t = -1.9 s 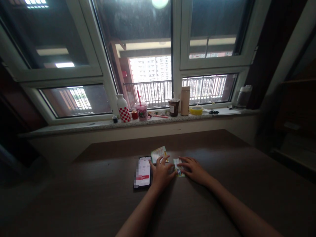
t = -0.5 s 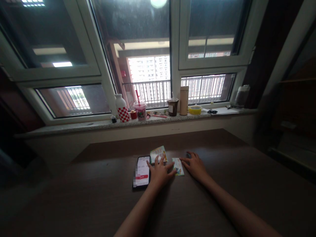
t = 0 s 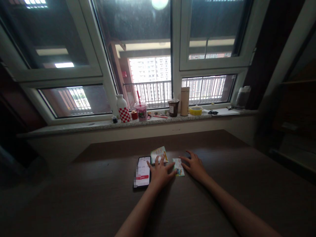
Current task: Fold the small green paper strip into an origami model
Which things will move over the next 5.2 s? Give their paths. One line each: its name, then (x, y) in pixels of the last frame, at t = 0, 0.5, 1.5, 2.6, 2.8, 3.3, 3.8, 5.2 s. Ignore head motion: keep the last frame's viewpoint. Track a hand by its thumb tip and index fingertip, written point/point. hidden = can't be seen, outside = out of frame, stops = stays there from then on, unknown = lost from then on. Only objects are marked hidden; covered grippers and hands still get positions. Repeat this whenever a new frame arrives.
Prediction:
right hand: (182, 163)/(180, 157) (181, 165)/(180, 160) (184, 176)/(180, 161) (183, 165)/(182, 165) (183, 164)/(181, 163) (183, 161)/(181, 159) (182, 161)/(180, 160) (185, 176)/(180, 162)

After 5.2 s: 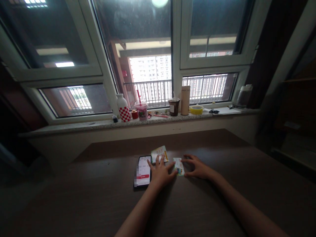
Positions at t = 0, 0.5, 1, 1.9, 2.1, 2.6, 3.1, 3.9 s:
right hand: (186, 175)/(181, 161) (184, 167)/(184, 168) (184, 164)/(182, 163) (182, 161)/(181, 159) (182, 162)/(181, 158) (183, 169)/(181, 160) (185, 175)/(181, 161) (181, 174)/(177, 165)

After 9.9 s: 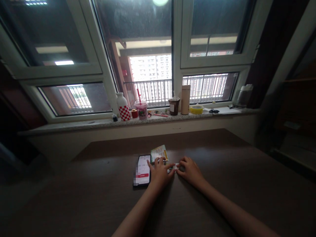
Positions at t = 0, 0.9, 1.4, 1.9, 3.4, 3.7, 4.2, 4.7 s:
right hand: (177, 170)/(178, 168) (180, 166)/(177, 167) (180, 171)/(176, 170) (181, 170)/(179, 169) (182, 163)/(184, 164) (180, 165)/(183, 165) (178, 169)/(183, 165) (182, 166)/(182, 164)

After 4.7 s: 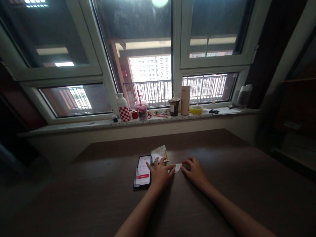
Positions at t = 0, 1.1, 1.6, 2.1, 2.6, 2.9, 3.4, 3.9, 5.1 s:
left hand: (175, 169)/(175, 166) (175, 170)/(175, 166) (176, 171)/(176, 166) (176, 171)/(176, 166) (176, 171)/(176, 166) (176, 171)/(176, 165) (176, 171)/(176, 166) (177, 172)/(176, 165) (173, 168)/(171, 159)

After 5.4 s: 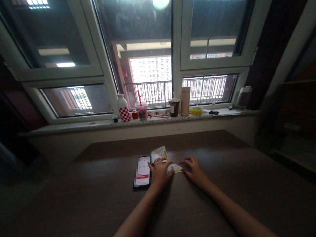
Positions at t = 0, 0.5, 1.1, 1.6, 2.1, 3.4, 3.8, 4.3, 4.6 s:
left hand: (173, 170)/(173, 163) (176, 171)/(178, 167) (176, 169)/(177, 164) (176, 169)/(176, 162) (176, 169)/(174, 162) (176, 170)/(171, 164) (174, 170)/(173, 163) (174, 172)/(175, 171) (174, 171)/(176, 166)
right hand: (183, 168)/(180, 164) (181, 170)/(181, 173) (180, 170)/(181, 172) (180, 170)/(181, 171) (181, 170)/(181, 171) (181, 170)/(181, 171) (183, 168)/(179, 167) (180, 170)/(179, 167) (179, 178)/(178, 170)

